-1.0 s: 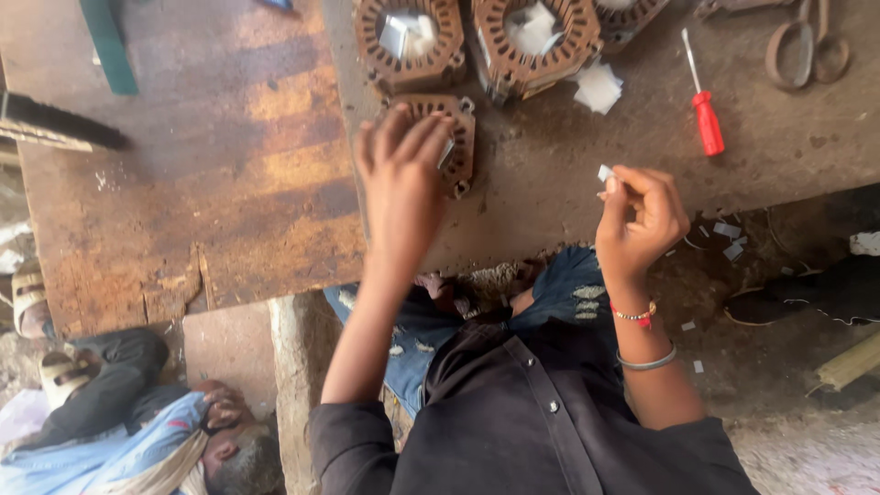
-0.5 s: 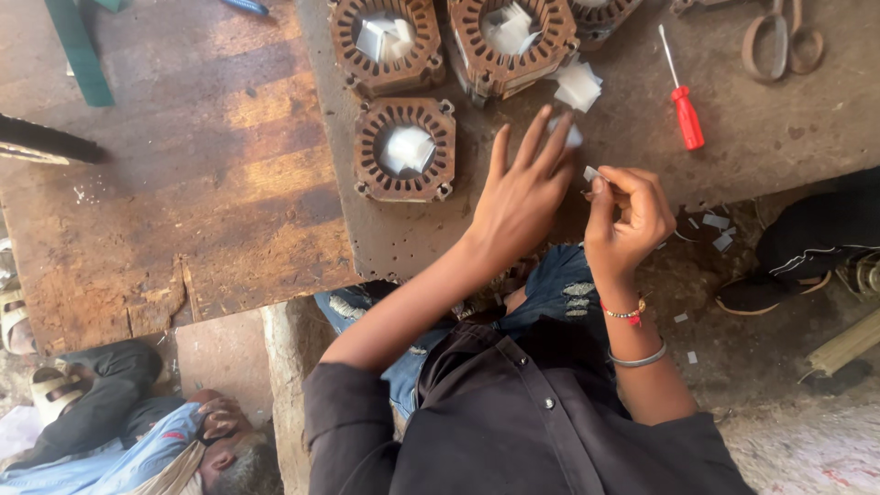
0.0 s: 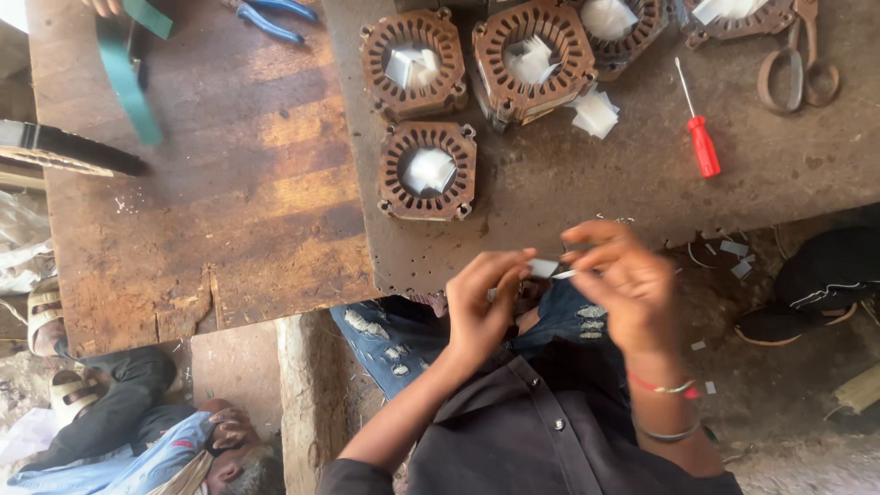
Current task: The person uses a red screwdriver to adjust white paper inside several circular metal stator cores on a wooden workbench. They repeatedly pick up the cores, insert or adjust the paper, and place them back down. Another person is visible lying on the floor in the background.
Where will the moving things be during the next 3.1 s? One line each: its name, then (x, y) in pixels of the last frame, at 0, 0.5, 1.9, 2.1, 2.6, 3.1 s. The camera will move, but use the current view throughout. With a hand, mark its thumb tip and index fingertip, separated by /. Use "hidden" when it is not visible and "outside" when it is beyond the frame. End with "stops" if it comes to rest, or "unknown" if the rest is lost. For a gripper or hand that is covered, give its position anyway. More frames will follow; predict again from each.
small white folding strip: (564, 275) (557, 264) (551, 269) (549, 266) (623, 187) (629, 188)
white insulation paper piece: (543, 267) (544, 269) (541, 274) (539, 264) (438, 170) hidden
left hand: (528, 277)/(533, 255) (532, 274)/(533, 251) (530, 285)/(528, 270) (527, 280)/(525, 254) (408, 176)/(434, 151) (579, 176)/(600, 125)
right hand: (584, 267)/(587, 258) (555, 269)/(554, 254) (554, 272)/(549, 271) (547, 272)/(543, 264) (628, 192)/(630, 186) (633, 191)/(635, 184)

